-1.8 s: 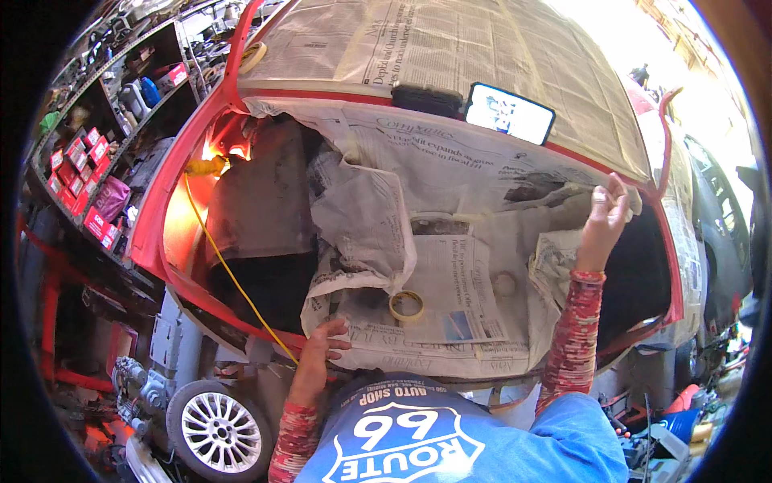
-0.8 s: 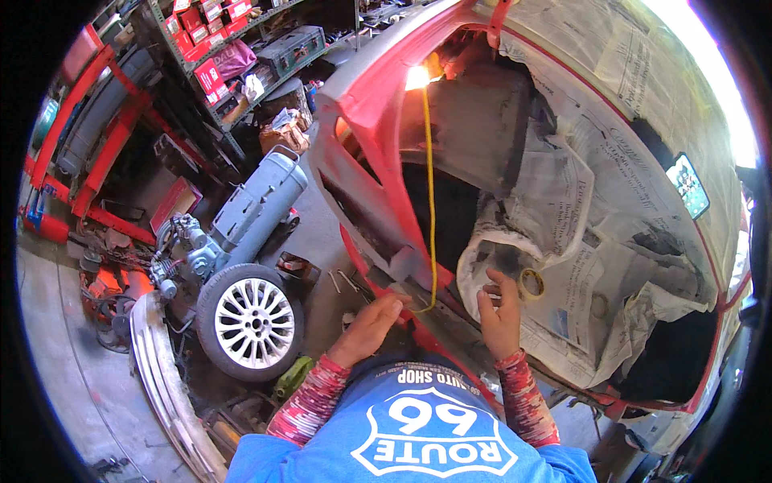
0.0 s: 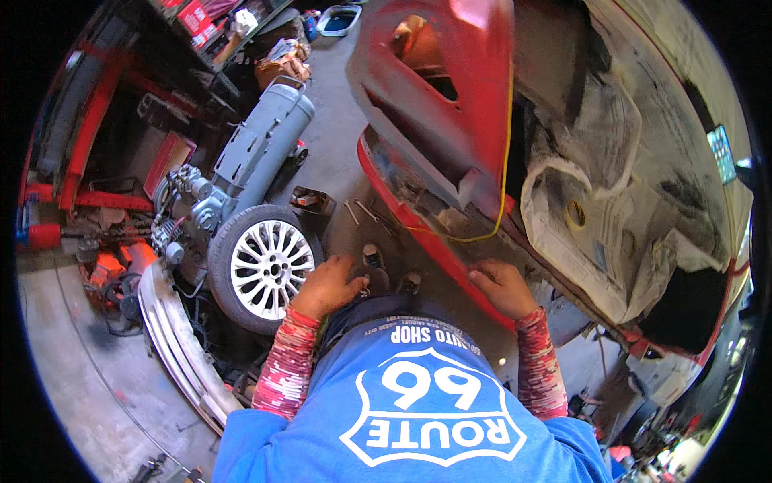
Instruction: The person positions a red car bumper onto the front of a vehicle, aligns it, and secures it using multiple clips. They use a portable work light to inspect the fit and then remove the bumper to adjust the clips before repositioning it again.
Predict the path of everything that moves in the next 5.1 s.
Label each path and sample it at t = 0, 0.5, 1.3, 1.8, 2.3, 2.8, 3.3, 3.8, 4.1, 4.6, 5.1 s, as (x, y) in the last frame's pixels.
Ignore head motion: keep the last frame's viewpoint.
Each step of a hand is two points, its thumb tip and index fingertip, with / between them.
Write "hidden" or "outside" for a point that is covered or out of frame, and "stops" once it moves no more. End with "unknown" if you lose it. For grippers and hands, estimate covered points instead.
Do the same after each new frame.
yellow-handled work light: outside outside outside outside outside (497, 9) (500, 14) (523, 30) (585, 60) (506, 99) (286, 175)
left hand: (364, 279)/(351, 261) (398, 260)/(393, 243) (269, 255)/(265, 255) (333, 187)/(335, 186) (559, 128)/(555, 115) (506, 26)/(461, 18) (511, 26)/(509, 36) (536, 84)/(532, 85) (571, 123)/(559, 115) (396, 248)/(424, 180) (258, 287)/(281, 235)
right hand: (471, 279)/(473, 267) (460, 318)/(468, 309) unknown

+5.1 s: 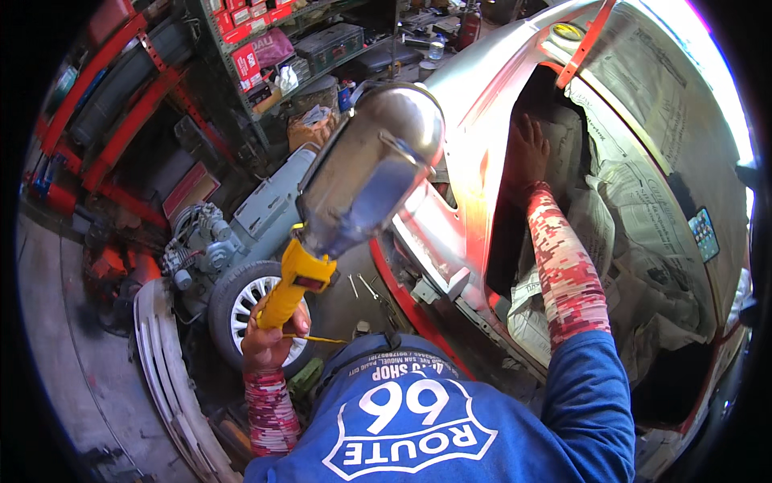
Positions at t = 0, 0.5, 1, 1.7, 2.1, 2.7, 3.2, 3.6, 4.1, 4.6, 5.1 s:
yellow-handled work light: (314, 256) (292, 232) (372, 283) (528, 338) (543, 298) (515, 125) (511, 29) (533, 41) (557, 61) (562, 61) (563, 77)
gray sheet-metal panel: (545, 155) (545, 155) (545, 155) (545, 155) (545, 155) (519, 145) (521, 152) (532, 156) (541, 161) (541, 168) (536, 165)
left hand: (273, 334)/(298, 299) (255, 295)/(287, 267) (311, 320)/(342, 303) (476, 409)/(490, 383) (493, 408)/(506, 370) (420, 188)/(430, 180) outside/(426, 15) outside outside/(528, 6) (609, 22)/(577, 17) (618, 80)/(587, 51)
right hand: (504, 143)/(508, 119) (513, 175)/(522, 152) (527, 305)/(544, 295) (478, 383)/(482, 364) (532, 288)/(519, 281) (525, 185)/(517, 187) (536, 211)/(527, 216) (546, 217)/(538, 224) (560, 226)/(555, 237) (557, 231)/(550, 238) (551, 233)/(541, 242)

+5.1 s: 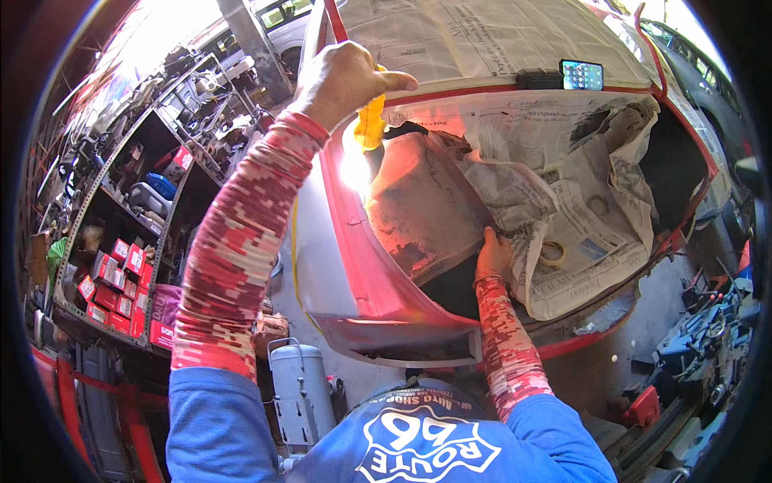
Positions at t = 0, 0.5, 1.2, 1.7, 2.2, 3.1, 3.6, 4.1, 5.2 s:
yellow-handled work light: (370, 128) (358, 118) (336, 127) (394, 156) (404, 167) (401, 175) stops
gray sheet-metal panel: (427, 205) (421, 205) (422, 200) (425, 211) (423, 219) (419, 226) stops
left hand: (409, 80)/(362, 85) (317, 55)/(309, 79) (258, 91)/(263, 113) (330, 116)/(323, 145) (350, 131)/(323, 143) (318, 272)/(318, 232) (521, 408)/(514, 396) (480, 420)/(474, 418) (427, 456)/(421, 448)
right hand: (489, 227)/(490, 239) (487, 221)/(485, 229) (489, 221)/(485, 230) (484, 227)/(481, 236) (480, 234)/(476, 236) (497, 247)/(497, 244) (542, 371)/(542, 365) (580, 412)/(580, 403) (548, 428)/(551, 423)

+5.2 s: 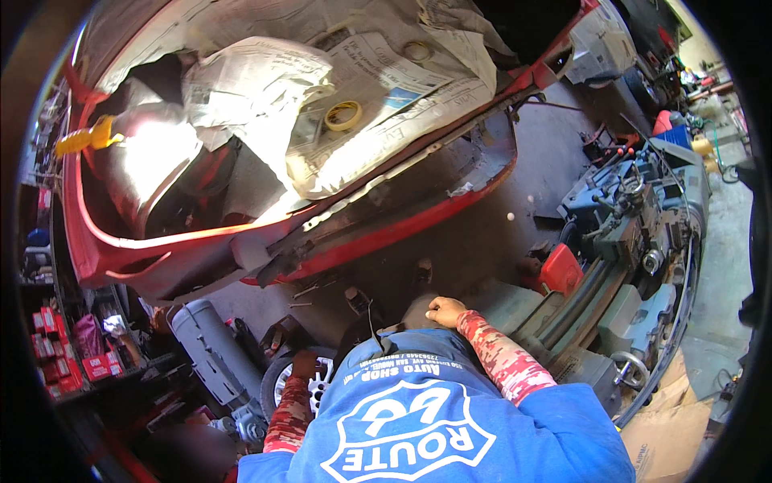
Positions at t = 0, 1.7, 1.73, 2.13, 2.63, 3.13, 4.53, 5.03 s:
red car bumper: (398, 229) (397, 223) (396, 222) (414, 226) (428, 252) (413, 276) (444, 270) (432, 278)
left hand: (323, 371)/(315, 364) (397, 224)/(391, 216) (398, 224)/(391, 216) (413, 226)/(404, 219) (422, 248)/(410, 238) (372, 276)/(359, 253) (400, 291)/(370, 293) (415, 296)/(386, 299)
right hand: (426, 315)/(432, 307) (434, 298)/(444, 292) (433, 298)/(443, 292) (439, 254)/(450, 240) (425, 255)/(412, 241) (426, 272)/(422, 260) (466, 262)/(458, 246) (473, 261)/(467, 244)

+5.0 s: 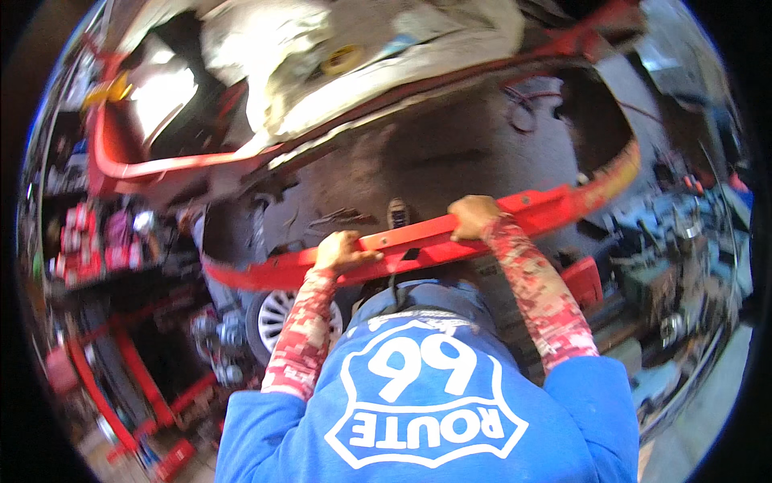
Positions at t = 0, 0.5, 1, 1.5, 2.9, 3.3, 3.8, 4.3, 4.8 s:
red car bumper: (416, 244) (404, 243) (407, 247) (410, 251) (341, 260) (344, 256) (349, 261) (344, 254) (350, 242)
left hand: (379, 257)/(353, 250) (385, 251)/(363, 243) (388, 256)/(366, 245) (390, 258)/(366, 250) (253, 194)/(264, 188) (270, 199)/(281, 195) (372, 252)/(362, 244) (362, 225)/(352, 238) (368, 214)/(356, 229)
right hand: (455, 240)/(457, 220) (463, 230)/(467, 211) (466, 234)/(471, 215) (465, 237)/(474, 220) (401, 256)/(412, 242) (397, 261)/(410, 246) (402, 258)/(409, 243) (407, 251)/(418, 236) (416, 235)/(425, 222)

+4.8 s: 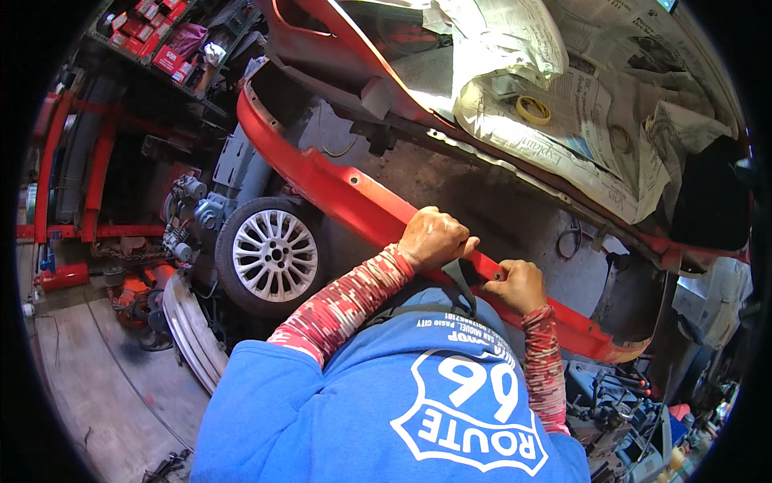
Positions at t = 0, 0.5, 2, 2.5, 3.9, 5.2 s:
red car bumper: (434, 248) (448, 233) (522, 214) (523, 212) (502, 193) (534, 204)
left hand: (474, 243)/(452, 244) (489, 229)/(469, 230) (516, 196)/(497, 190) (513, 208)/(521, 188) (524, 206)/(533, 182) (512, 194)/(524, 164)
right hand: (487, 285)/(499, 281) (502, 271)/(514, 267) (527, 227)/(539, 217) (540, 225)/(548, 217) (556, 221)/(564, 206) (565, 226)/(590, 218)

